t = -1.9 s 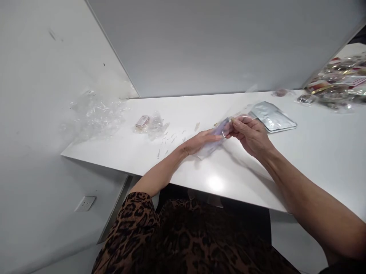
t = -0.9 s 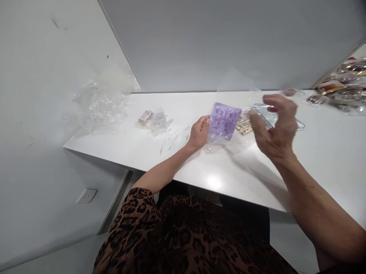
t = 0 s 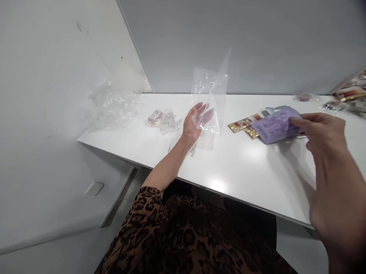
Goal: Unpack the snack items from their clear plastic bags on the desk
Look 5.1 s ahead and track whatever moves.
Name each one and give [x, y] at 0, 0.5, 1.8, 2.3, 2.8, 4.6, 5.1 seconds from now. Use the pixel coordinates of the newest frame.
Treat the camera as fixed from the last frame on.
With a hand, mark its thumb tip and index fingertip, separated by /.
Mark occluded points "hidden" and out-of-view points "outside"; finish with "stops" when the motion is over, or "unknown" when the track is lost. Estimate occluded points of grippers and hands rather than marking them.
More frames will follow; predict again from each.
purple packet: [277, 125] [270, 148] stops
large clear plastic bag: [209, 103] [242, 111] [205, 125] [121, 94] hidden hidden hidden
silver foil pouch: [271, 111] [271, 111] [271, 111] [271, 111] [271, 111] [295, 115] outside
left hand: [197, 105]/[202, 101] [219, 107]/[229, 113] [186, 114]/[189, 112] [129, 103]/[121, 104] [214, 125]/[215, 122] [243, 123]/[243, 120] [244, 122]/[246, 121]
right hand: [286, 114]/[302, 116] [247, 124]/[249, 125] [254, 124]/[254, 118] [245, 127]/[245, 127] [306, 117]/[319, 111] [272, 123]/[296, 120] outside

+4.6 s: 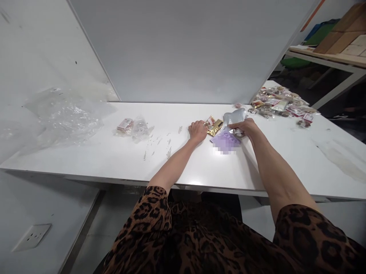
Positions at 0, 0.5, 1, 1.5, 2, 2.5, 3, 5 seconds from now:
purple packet: [225, 141] [225, 141] [225, 141] [230, 147] [223, 120] [204, 117] [205, 118] [265, 95]
silver foil pouch: [234, 119] [300, 120] [268, 96] [268, 96] [268, 96] [268, 96] [268, 96] hidden
gold sachet with red and white label: [209, 123] [209, 123] [213, 118] [209, 117] [205, 113] [200, 106] [202, 107] hidden
long gold sachet: [216, 128] [216, 128] [216, 128] [216, 128] [216, 128] [221, 136] [235, 140] [259, 103]
left hand: [205, 126]/[205, 125] [205, 126]/[207, 125] [207, 125]/[207, 124] [205, 123]/[207, 122] [205, 115]/[206, 117] [203, 116]/[201, 116] [204, 117]/[202, 117] [229, 126]/[231, 129]
right hand: [223, 125]/[236, 122] [290, 123]/[304, 121] [262, 105]/[261, 105] [227, 150]/[230, 146] [221, 115]/[226, 121] [217, 135]/[216, 128] [236, 148]/[233, 138] [260, 102]/[267, 103]

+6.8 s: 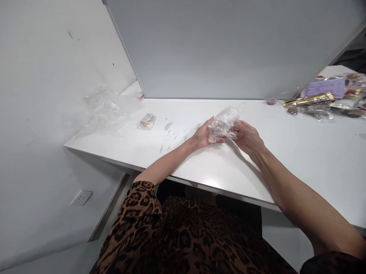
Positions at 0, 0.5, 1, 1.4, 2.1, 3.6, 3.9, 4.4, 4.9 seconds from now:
crumpled clear plastic wrap: [223, 126] [220, 134] [222, 132] [216, 126] [218, 130] [214, 135] [215, 136] [217, 138] [219, 144]
small pink and gold wrapped snack: [220, 129] [223, 134] [226, 124] [215, 125] [228, 123] [230, 135] [233, 136] [233, 138] [232, 143]
left hand: [216, 115]/[227, 124] [224, 132]/[215, 119] [215, 126]/[215, 122] [205, 116]/[208, 123] [216, 128]/[206, 132] [207, 122]/[199, 124] [206, 123]/[201, 123] [207, 124]/[204, 120] [223, 134]/[218, 133]
right hand: [232, 119]/[234, 122] [232, 120]/[237, 124] [230, 125]/[233, 120] [237, 116]/[234, 119] [235, 120]/[229, 120] [230, 131]/[233, 127] [233, 130]/[234, 130] [228, 138]/[235, 129] [227, 143]/[236, 130]

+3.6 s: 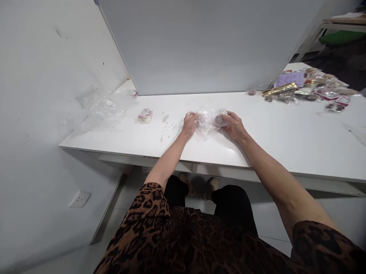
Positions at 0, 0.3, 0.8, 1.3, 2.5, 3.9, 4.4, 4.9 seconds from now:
crumpled clear plastic wrap: [207, 122] [208, 122] [210, 125] [213, 128] [213, 122] [205, 122] [211, 131] [213, 120]
small pink and gold wrapped snack: [221, 120] [223, 120] [224, 122] [223, 125] [222, 123] [213, 125] stops
left hand: [200, 112]/[194, 114] [200, 112]/[195, 113] [201, 112]/[197, 110] [215, 117]/[211, 119] [208, 111]/[208, 117] unknown
right hand: [220, 115]/[222, 113] [223, 114]/[224, 116] [219, 121]/[224, 115] [219, 125]/[225, 115] [229, 113]/[227, 117] [215, 135]/[213, 141] [214, 126]/[216, 125] [238, 109]/[242, 117]

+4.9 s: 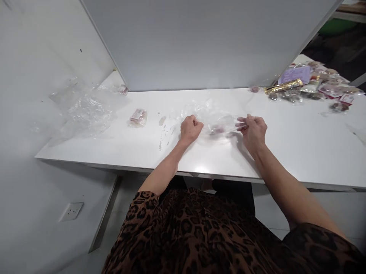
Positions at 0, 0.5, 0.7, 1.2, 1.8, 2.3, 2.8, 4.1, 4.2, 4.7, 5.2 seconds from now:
crumpled clear plastic wrap: [216, 123] [218, 122] [219, 118] [211, 123] [204, 127] [198, 126] [194, 127] [187, 138] [175, 139] [84, 115] [92, 112]
small pink and gold wrapped snack: [217, 131] [215, 131] [213, 132] [216, 136] [216, 136] [207, 140] [200, 140] [224, 139] stops
left hand: [198, 125]/[195, 126] [198, 133]/[201, 121] [198, 133]/[200, 119] [186, 117]/[172, 110] [184, 134]/[182, 136] [174, 128]/[172, 133] [180, 127]/[178, 133] [186, 143]/[181, 141] [165, 137]/[164, 138] [86, 132]/[79, 126] [91, 130]/[71, 118]
right hand: [245, 112]/[248, 120] [239, 124]/[240, 117] [213, 132]/[213, 124] [233, 129]/[235, 124] [220, 134]/[216, 127] [200, 140]/[202, 139] [196, 144]/[194, 138] [186, 141]/[180, 140] [186, 140]/[180, 132] [192, 137]/[187, 132] [192, 138]/[187, 135]

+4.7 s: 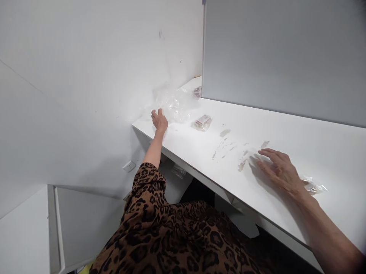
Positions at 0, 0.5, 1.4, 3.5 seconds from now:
small red and white snack pack in clear bag: [202, 123] [202, 123] [270, 142] [270, 153]
left hand: [164, 117]/[162, 111] [168, 117]/[162, 105] [266, 132]/[278, 146] unknown
right hand: [258, 161]/[253, 153] [257, 161]/[250, 156] [298, 147]/[299, 136] [297, 164]/[299, 163]

